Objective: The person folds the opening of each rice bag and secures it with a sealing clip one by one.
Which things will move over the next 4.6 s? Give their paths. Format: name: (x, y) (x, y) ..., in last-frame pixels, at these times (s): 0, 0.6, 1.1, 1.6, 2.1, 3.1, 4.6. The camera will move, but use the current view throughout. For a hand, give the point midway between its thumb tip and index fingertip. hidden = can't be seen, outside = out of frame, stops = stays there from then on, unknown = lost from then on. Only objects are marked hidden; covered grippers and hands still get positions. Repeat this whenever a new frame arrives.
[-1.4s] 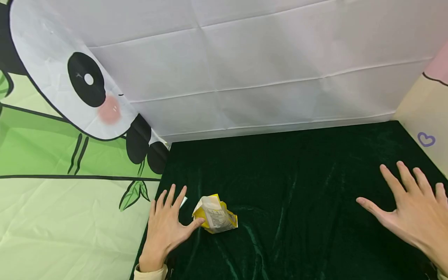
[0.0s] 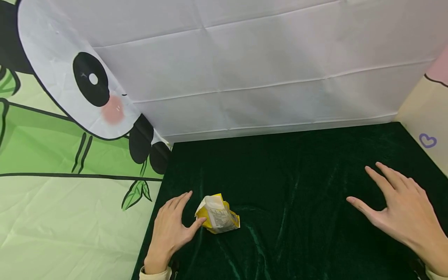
left hand: (192, 204) (194, 205) (193, 205) (193, 204) (195, 204) (196, 206) (201, 209)
right hand: (351, 183) (345, 182) (338, 183) (331, 183) (328, 184) (310, 185) (293, 187)

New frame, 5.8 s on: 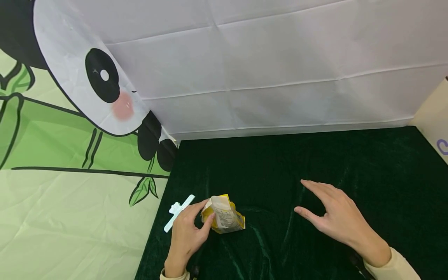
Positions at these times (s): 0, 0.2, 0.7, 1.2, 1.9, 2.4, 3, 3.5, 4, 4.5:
right hand: (292, 193) (290, 194) (284, 196) (274, 197) (267, 198) (259, 202) (245, 205) (237, 206) (231, 207) (227, 206)

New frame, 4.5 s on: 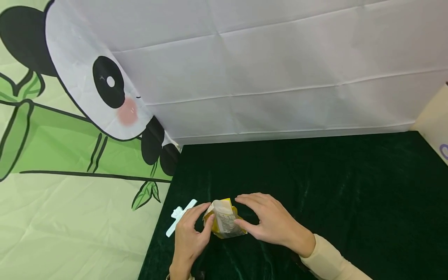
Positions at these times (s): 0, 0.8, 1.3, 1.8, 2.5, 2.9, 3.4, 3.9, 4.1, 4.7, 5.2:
right hand: (229, 209) (226, 207) (224, 207) (221, 203) (211, 204) (208, 206) (208, 205) (208, 206) stops

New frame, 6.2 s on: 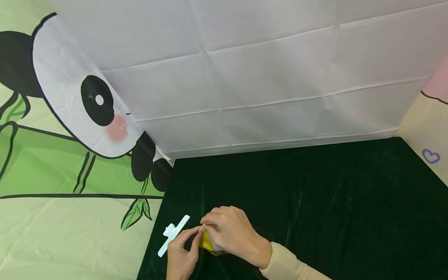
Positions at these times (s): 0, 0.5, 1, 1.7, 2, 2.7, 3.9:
left hand: (197, 229) (196, 229) (194, 230) (196, 231) (196, 228) (196, 230) (185, 230)

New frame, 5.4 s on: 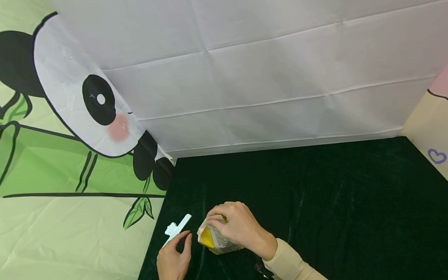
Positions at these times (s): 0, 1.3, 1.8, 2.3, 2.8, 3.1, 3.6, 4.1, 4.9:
yellow and clear rice bag: (214, 239) (210, 238) (204, 241) (209, 240) stops
right hand: (201, 219) (200, 220) (194, 226) stops

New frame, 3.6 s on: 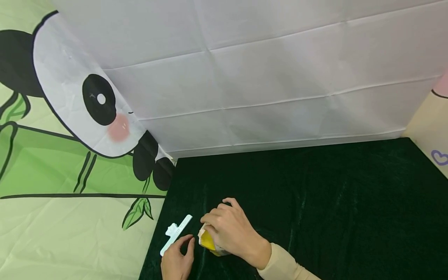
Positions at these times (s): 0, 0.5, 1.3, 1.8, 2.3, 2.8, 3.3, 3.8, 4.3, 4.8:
left hand: (187, 237) (187, 237) (184, 236) (181, 232) (178, 232) (175, 230) (173, 228) (173, 226) (170, 227) (169, 229)

